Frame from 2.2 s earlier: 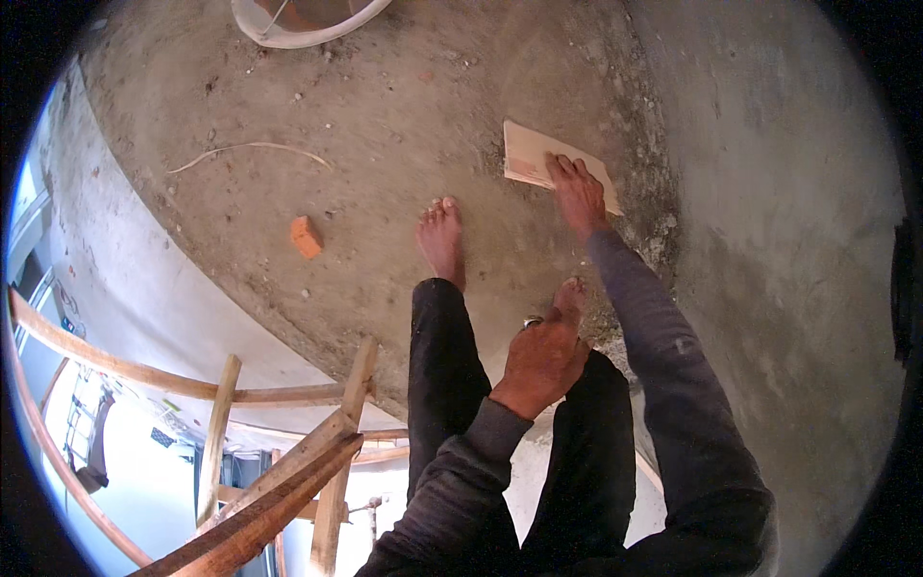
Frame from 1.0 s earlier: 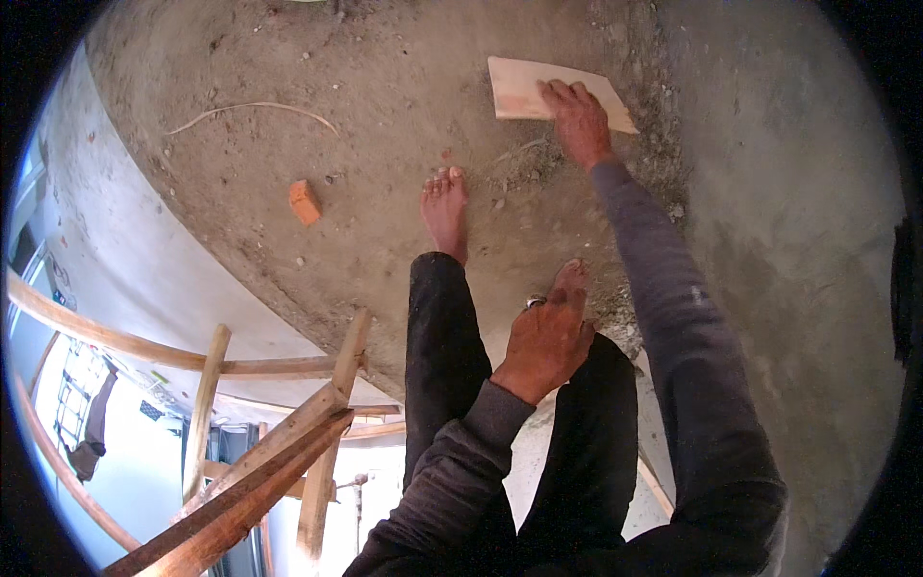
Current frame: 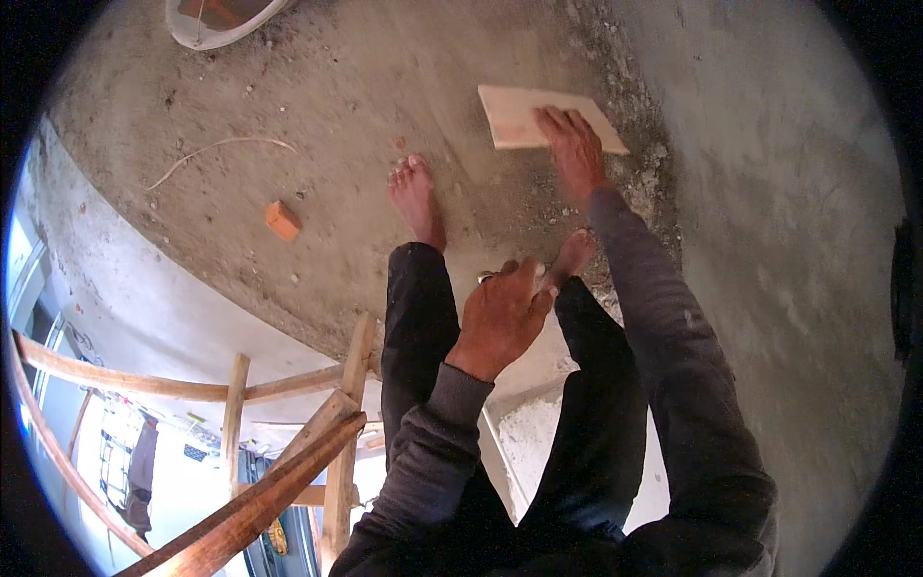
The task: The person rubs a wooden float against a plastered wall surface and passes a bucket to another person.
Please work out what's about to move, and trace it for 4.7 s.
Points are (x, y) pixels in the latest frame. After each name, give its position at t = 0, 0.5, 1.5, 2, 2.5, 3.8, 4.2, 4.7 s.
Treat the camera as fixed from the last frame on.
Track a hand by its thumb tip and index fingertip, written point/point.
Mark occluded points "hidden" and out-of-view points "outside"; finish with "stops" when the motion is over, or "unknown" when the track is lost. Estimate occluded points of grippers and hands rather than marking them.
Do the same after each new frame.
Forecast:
pale square plywood board: (548, 118) (588, 169) (624, 74) (566, 203) (545, 183) (519, 37) (551, 31) (481, 58)
left hand: (548, 290)/(533, 268) (551, 288)/(537, 263) (566, 286)/(552, 265) (554, 263)/(542, 238) (423, 209)/(436, 196) unknown
right hand: (557, 135)/(540, 108) (598, 186)/(582, 162) (617, 91)/(622, 66) (572, 217)/(559, 196) (569, 201)/(548, 176) (529, 75)/(531, 58) (531, 78)/(523, 66) (505, 79)/(498, 73)

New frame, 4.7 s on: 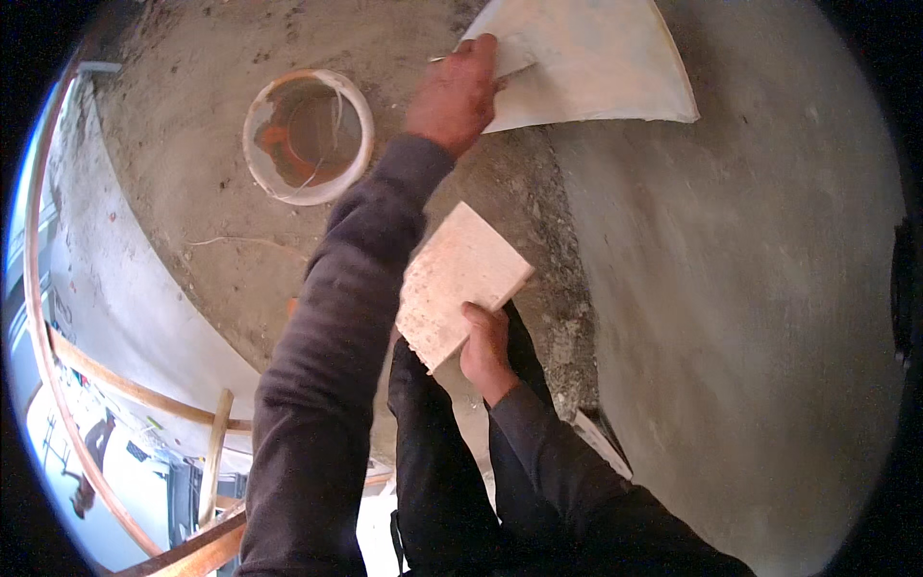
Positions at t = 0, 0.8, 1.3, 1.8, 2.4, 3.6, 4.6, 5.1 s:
pale square plywood board: (457, 283) (420, 305) (428, 298) (467, 262) (524, 199) (500, 113) (497, 76) (426, 100)
long plastering float with handle: (570, 61) (607, 325) (606, 309) (493, 238) stops
orange bucket with white rim: (307, 137) (307, 137) (307, 137) (307, 137) (307, 137) (384, 400) (403, 365) (404, 373)
left hand: (504, 84)/(495, 50) (585, 321)/(598, 302) (581, 311)/(586, 295) (447, 226)/(419, 185) (321, 184)/(319, 182) (389, 451)/(397, 456) (417, 215)/(407, 202) (422, 214)/(411, 204)
right hand: (466, 306)/(465, 289) (425, 322)/(434, 314) (438, 316)/(446, 304) (454, 291)/(459, 273) (522, 216)/(530, 209) (495, 133)/(499, 134) (495, 99)/(505, 89) (435, 119)/(437, 107)

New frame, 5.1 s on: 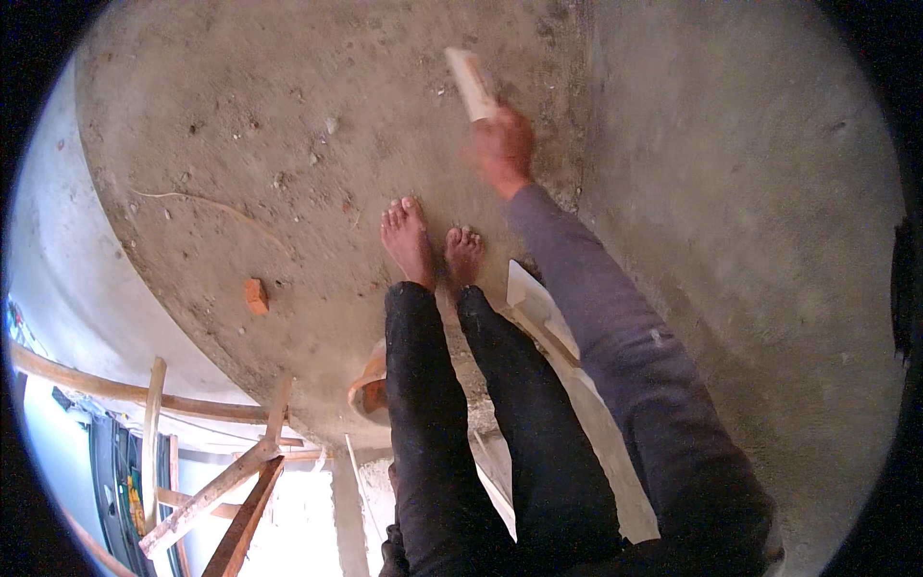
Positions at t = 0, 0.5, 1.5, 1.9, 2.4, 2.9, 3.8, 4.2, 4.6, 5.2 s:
pale square plywood board: (476, 94) (504, 76) (444, 80) (452, 88) (416, 143) (397, 161) (346, 224) (538, 160) (554, 133) (538, 87)
orange bucket with white rim: (372, 387) (369, 381) (382, 369) (375, 384) (395, 385) (388, 399) (397, 395) (406, 391) (396, 398) (405, 362)
left hand: (420, 216)/(409, 198) (426, 216)/(417, 200) (433, 211)/(422, 190) (405, 216)/(394, 201) (429, 210)/(417, 188) (412, 451)/(420, 455) (423, 455)/(434, 460) (425, 444)/(437, 447) (431, 449)/(441, 449) (449, 415)/(459, 416)
right hand: (480, 121)/(485, 106) (522, 93)/(528, 85) (449, 96)/(445, 75) (461, 115)/(456, 88) (443, 173)/(439, 148) (404, 193)/(406, 166) (370, 237)/(360, 221) (529, 187)/(533, 166) (566, 166)/(570, 150) (572, 109)/(577, 106)

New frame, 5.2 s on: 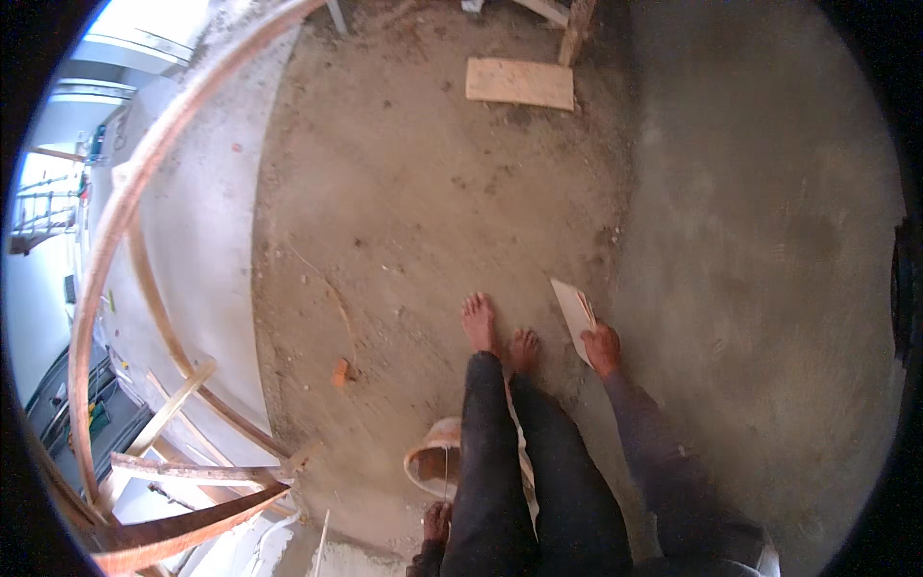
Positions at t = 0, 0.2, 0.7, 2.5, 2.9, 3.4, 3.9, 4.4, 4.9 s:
pale square plywood board: (575, 317) (587, 322) (620, 299) (532, 228) (576, 196) (513, 221) (522, 174) (526, 212) (450, 270)
orange bucket with white rim: (436, 459) (448, 446) (451, 432) (450, 389) stops
left hand: (450, 504)/(456, 510) (462, 499)/(464, 498) (470, 489)/(468, 481) (574, 365)/(565, 357) (573, 360)/(563, 355) (576, 352)/(567, 346) (580, 354)/(570, 354) (578, 370)/(574, 367) (504, 320)/(502, 298)
right hand: (589, 335)/(594, 332) (594, 333)/(600, 334) (617, 304)/(625, 307) (535, 240)/(535, 233) (576, 214)/(581, 212) (513, 227)/(508, 216) (516, 186)/(518, 178) (531, 234)/(531, 222) (475, 282)/(475, 276)

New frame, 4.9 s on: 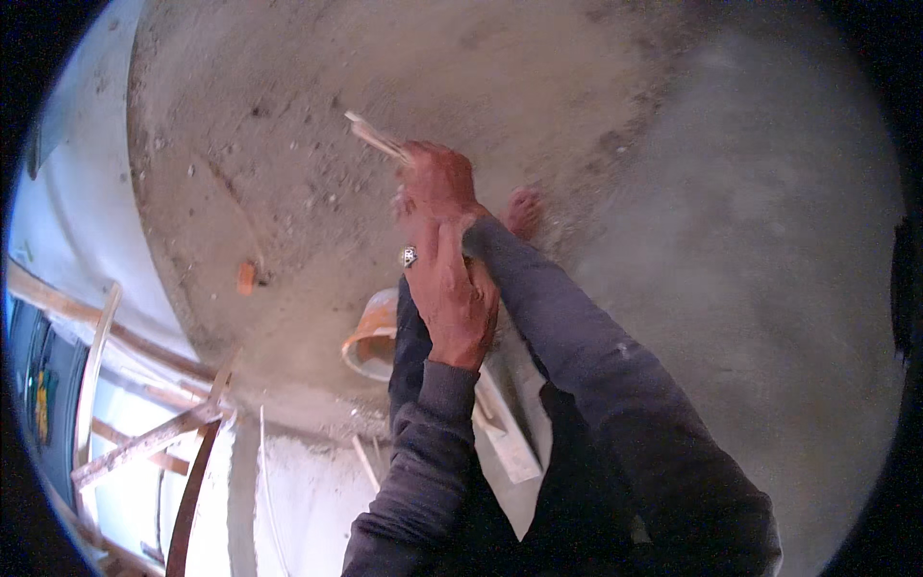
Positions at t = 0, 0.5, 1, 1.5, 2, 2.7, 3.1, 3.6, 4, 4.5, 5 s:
pale square plywood board: (384, 141) (679, 121) (611, 11) outside (542, 33) outside (541, 15) (537, 76) (392, 169) (340, 208) (344, 194)
rectangular wooden plank: hidden outside outside outside outside outside (438, 32) (365, 59) stops
left hand: (466, 259)/(468, 223) (504, 218)/(514, 190) (509, 185)/(517, 160) (519, 185)/(523, 164) (524, 190)/(518, 162) (527, 164)/(520, 141) (535, 167)/(525, 147) (519, 132)/(477, 124) (394, 199)/(397, 201) (345, 242)/(350, 240) (338, 237)/(345, 225)
right hand: (420, 163)/(420, 152) (683, 117)/(692, 119) (614, 37)/(616, 31) outside (579, 40)/(573, 26) outside (587, 18)/(578, 6) (575, 61)/(561, 56) (451, 91)/(446, 81) (424, 97)/(426, 104) (714, 21)/(706, 34)

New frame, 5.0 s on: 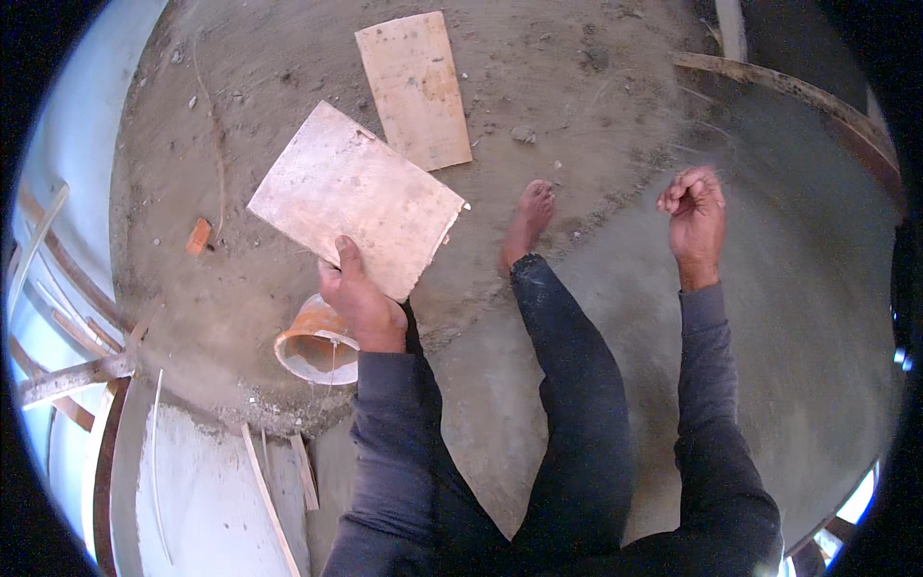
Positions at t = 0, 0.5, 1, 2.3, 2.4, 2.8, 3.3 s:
pale square plywood board: (358, 199) (382, 185) (392, 167) (334, 152) (331, 166) (299, 158) (275, 159)
left hand: (344, 237)/(344, 226) (351, 224)/(358, 209) (355, 203)/(367, 188) (297, 188)/(312, 175) (292, 199)/(306, 184) (263, 195)/(274, 174) (250, 191)/(259, 169)
right hand: (696, 177)/(684, 183) (644, 227)/(633, 226) (711, 266)/(708, 264) (542, 267)/(538, 267) (544, 260)/(540, 260) (545, 239)/(545, 240) (569, 233)/(556, 233)

